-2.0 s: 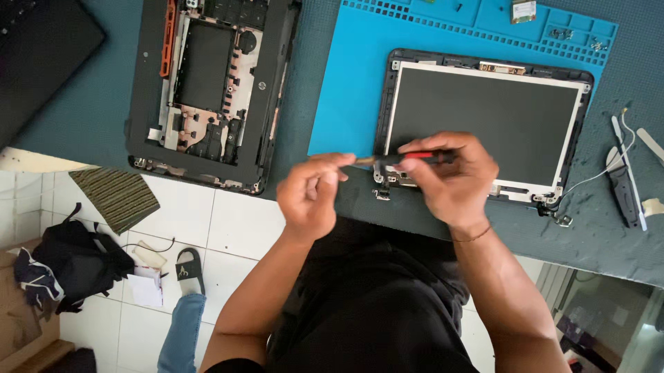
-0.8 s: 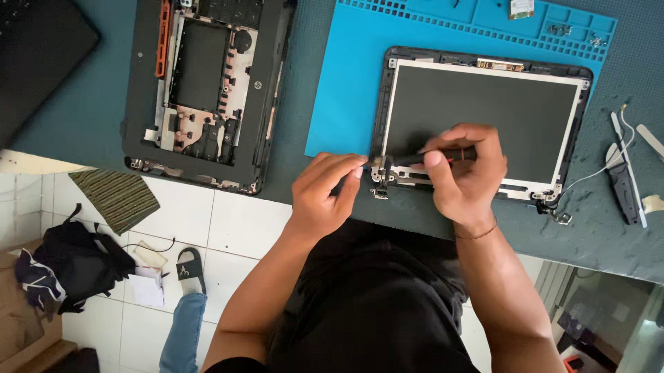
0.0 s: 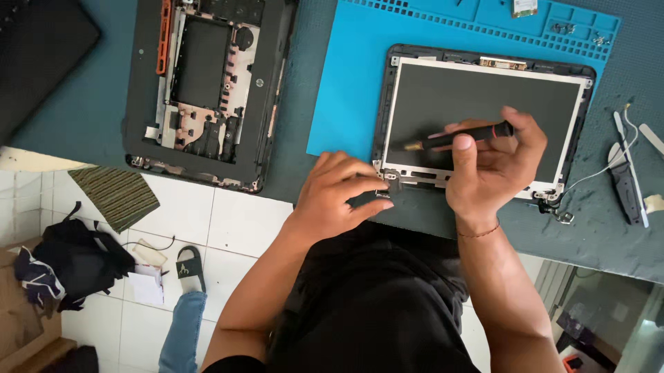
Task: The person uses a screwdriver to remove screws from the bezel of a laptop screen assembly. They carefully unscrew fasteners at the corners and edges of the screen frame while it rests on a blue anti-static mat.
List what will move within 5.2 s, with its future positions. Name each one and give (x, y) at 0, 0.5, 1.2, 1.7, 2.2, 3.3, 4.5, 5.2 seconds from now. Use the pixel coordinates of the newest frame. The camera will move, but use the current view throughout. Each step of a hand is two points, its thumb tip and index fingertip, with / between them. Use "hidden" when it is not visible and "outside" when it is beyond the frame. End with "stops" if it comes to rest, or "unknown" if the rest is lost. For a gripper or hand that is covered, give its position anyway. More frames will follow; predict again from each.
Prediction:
black and red screwdriver: (454, 138) (407, 177) (383, 183) stops
black flat display cable: (384, 191) (374, 214) stops
left hand: (392, 203)/(387, 187) (387, 188)/(384, 195) (382, 190)/(377, 201) (377, 187)/(375, 202) (380, 189)/(377, 202) (385, 191)/(382, 198) (381, 188)/(379, 200) (381, 191)/(378, 201)
right hand: (465, 136)/(505, 117) (402, 182)/(416, 160) (395, 188)/(384, 180) (389, 188)/(376, 186) (397, 190)/(385, 182) (389, 185)/(380, 186) (399, 182)/(382, 177) (392, 180)/(381, 177)

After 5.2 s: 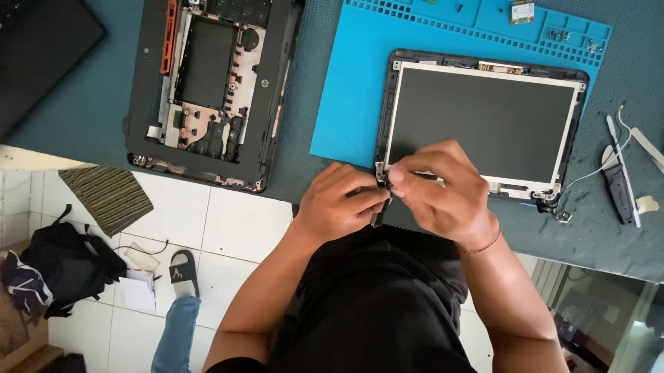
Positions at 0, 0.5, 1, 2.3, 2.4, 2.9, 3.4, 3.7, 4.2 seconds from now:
right hand: (398, 179)/(388, 175) (394, 181)/(383, 178) (393, 185)/(384, 183) (399, 179)/(390, 162) (397, 176)/(388, 166) (392, 178)/(381, 168) stops

